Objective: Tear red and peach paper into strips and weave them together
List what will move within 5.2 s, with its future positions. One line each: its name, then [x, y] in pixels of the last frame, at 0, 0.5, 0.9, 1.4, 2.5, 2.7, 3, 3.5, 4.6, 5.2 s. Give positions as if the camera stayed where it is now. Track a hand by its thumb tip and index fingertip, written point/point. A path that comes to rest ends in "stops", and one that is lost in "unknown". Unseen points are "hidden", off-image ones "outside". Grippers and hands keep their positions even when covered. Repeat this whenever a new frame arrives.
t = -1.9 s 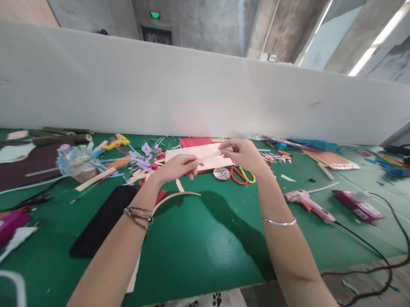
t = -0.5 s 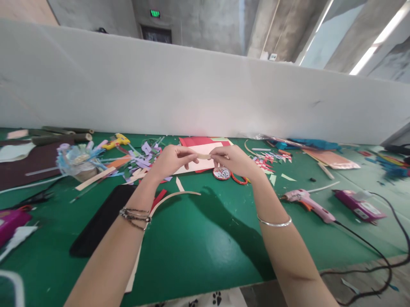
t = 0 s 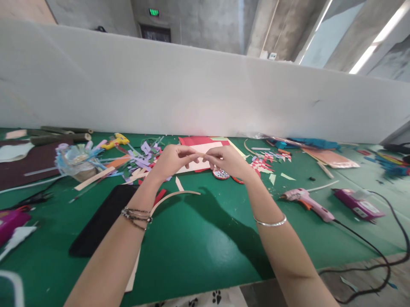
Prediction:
peach paper strip: [201, 154] [198, 149] [199, 146] [200, 144] [194, 176] [203, 160] [210, 153] [213, 150] [203, 207] [203, 206]
peach paper strip: [152, 211] [152, 211] [152, 211] [152, 211] [152, 211] [152, 211] [152, 211] [152, 211] [169, 196] [177, 213]
left hand: [203, 156]/[202, 159] [185, 147]/[186, 154] [177, 144]/[179, 152] [175, 144]/[176, 151] [209, 156]/[207, 169] [208, 156]/[205, 169] [206, 158]/[202, 170] [202, 158]/[197, 170] [174, 198]/[172, 194] [200, 173]/[196, 178]
right hand: [205, 156]/[206, 166] [214, 153]/[214, 161] [223, 147]/[222, 154] [224, 144]/[224, 151] [210, 147]/[217, 164] [219, 140]/[224, 158] [228, 135]/[231, 154] [234, 133]/[232, 152] [209, 184]/[205, 186] [197, 154]/[198, 157]

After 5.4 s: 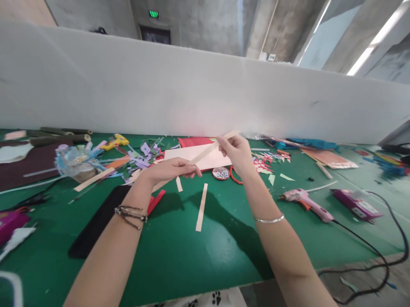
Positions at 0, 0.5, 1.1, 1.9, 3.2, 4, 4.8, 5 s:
peach paper strip: [191, 163] [204, 173] [207, 170] [197, 177] [203, 162] [201, 161] [203, 152] [202, 152]
left hand: [198, 169]/[199, 178] [199, 176]/[194, 188] [204, 167]/[210, 177] [213, 169]/[208, 176] [198, 164]/[196, 167] [201, 162]/[198, 168] [182, 155]/[181, 160] [180, 154]/[178, 159]
right hand: [218, 137]/[216, 142] [210, 179]/[195, 176] [199, 155]/[209, 170] [208, 163]/[203, 161] [208, 160]/[213, 168] [201, 161]/[204, 169] [224, 151]/[224, 158] [224, 149]/[224, 159]

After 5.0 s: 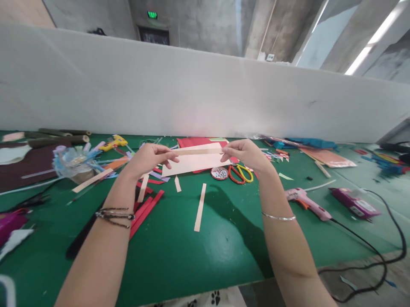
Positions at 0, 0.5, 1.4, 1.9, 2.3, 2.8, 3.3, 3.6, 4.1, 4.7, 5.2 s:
peach paper strip: [199, 152] [198, 146] [202, 160] [186, 185] [193, 182] [199, 183] [204, 179] [208, 174] [202, 179] [165, 209] [163, 209]
left hand: [178, 154]/[177, 159] [174, 151]/[173, 156] [202, 159]/[198, 173] [211, 167]/[210, 181] [215, 162]/[209, 177] [219, 164]/[215, 173] [219, 162]/[217, 177] [218, 161]/[216, 175] [203, 187]/[198, 202] [162, 226]/[148, 245] [155, 245]/[164, 226]
right hand: [222, 149]/[222, 159] [221, 143]/[226, 151] [210, 152]/[219, 161] [213, 164]/[221, 172] [214, 157]/[217, 164] [215, 157]/[216, 162] [220, 153]/[219, 159] [223, 151]/[223, 157] [209, 164]/[211, 170] [219, 150]/[216, 154] unknown

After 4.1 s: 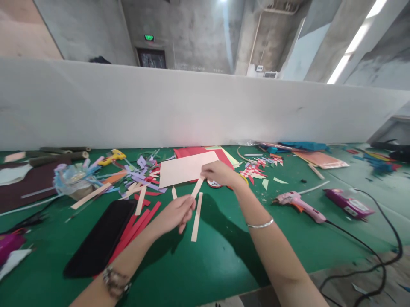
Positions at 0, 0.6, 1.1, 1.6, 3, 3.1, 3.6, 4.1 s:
peach paper strip: [196, 189] [162, 221] [160, 221] [161, 220] [157, 218] stops
peach paper strip: [238, 152] [238, 152] [238, 152] [234, 154] [167, 193] [169, 195] [181, 207] [182, 211]
left hand: [197, 197]/[193, 212] [159, 239]/[145, 258] [153, 259]/[162, 238] [151, 260]/[158, 239] [189, 200]/[194, 187] [190, 199]/[199, 197] [201, 211]/[201, 217] [189, 209]/[183, 223]
right hand: [203, 174]/[205, 180] [213, 159]/[211, 163] unknown

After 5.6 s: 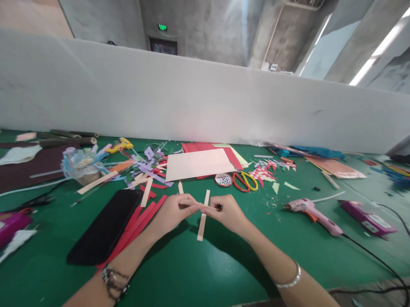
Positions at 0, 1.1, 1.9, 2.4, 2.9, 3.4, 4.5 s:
peach paper strip: [202, 207] [200, 204] [199, 201] [200, 201] [198, 198] [195, 191] [199, 181]
left hand: [201, 205]/[199, 210] [198, 202]/[199, 207] [198, 199]/[198, 195] [195, 196]/[197, 200] [193, 194]/[194, 197] [182, 185]/[182, 186] [179, 182]/[179, 185]
right hand: [201, 209]/[217, 214] [200, 207]/[204, 221] [203, 204]/[202, 215] [202, 205]/[204, 216] [204, 205]/[202, 214] [209, 201]/[208, 207] [228, 179]/[225, 185]

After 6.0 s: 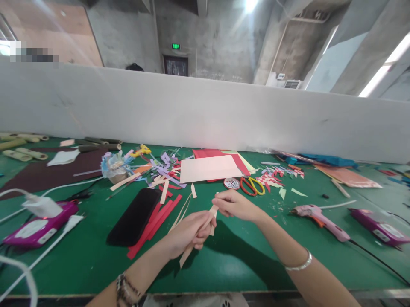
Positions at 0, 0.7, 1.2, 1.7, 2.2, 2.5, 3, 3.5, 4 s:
peach paper strip: [201, 230] [209, 207] [211, 205] [208, 214] [204, 222] [202, 222] [194, 220] [197, 222] [200, 215]
left hand: [213, 210]/[214, 226] [207, 207]/[202, 221] [208, 206]/[206, 220] [201, 215]/[196, 229] [195, 222]/[187, 235] [197, 219]/[189, 235] [179, 224]/[172, 240] [184, 223]/[178, 238] [183, 221]/[173, 236]
right hand: [212, 200]/[226, 214] [217, 191]/[226, 203] [210, 194]/[217, 211] [217, 204]/[229, 216] [212, 212]/[210, 210] [212, 220]/[218, 230] [225, 207]/[227, 214] [214, 215]/[217, 221] [222, 202]/[221, 218]

